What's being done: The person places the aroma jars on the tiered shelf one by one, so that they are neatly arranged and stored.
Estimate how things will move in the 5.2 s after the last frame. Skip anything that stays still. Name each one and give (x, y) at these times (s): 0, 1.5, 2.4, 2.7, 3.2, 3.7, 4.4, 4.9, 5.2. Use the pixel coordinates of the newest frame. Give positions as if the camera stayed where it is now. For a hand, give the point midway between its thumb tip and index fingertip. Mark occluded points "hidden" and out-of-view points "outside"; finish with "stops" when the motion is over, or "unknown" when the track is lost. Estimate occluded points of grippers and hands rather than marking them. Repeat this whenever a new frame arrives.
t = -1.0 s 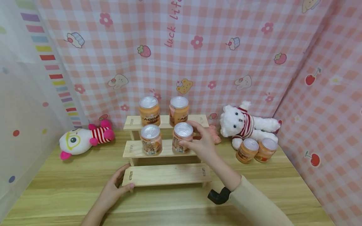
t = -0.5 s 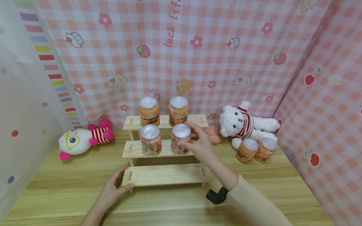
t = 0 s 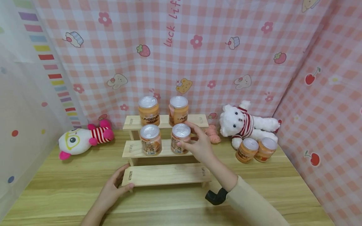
orange aroma jar with silver lid: (266, 150) (266, 150) (266, 150) (266, 150) (266, 150) (265, 150) (269, 153) (269, 157) (266, 159)
right hand: (180, 132) (237, 143) (266, 144) (265, 141) (262, 141) (262, 142) (266, 145) (266, 149) (264, 151)

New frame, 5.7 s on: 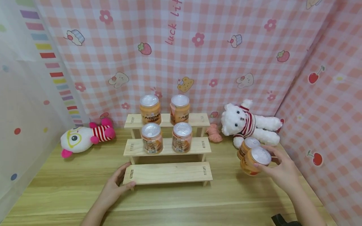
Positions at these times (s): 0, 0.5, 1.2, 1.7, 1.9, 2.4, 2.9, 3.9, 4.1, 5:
orange aroma jar with silver lid: (256, 161) (237, 162) (205, 167) (181, 171) (173, 171) (160, 169) (155, 168) stops
right hand: (253, 152) (235, 155) (203, 159) (179, 163) (171, 163) (157, 162) (153, 161) (157, 161) (164, 163) (207, 157)

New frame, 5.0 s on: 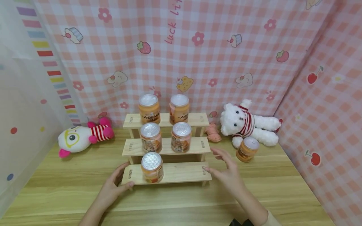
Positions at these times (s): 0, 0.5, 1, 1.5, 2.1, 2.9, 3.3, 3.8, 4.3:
orange aroma jar with silver lid: (248, 149) (248, 149) (248, 149) (248, 149) (248, 150) (247, 152) (246, 153) (239, 156) (222, 161)
right hand: (206, 157) (228, 149) (242, 145) (248, 143) (247, 143) (246, 145) (245, 146) (238, 150) (222, 155)

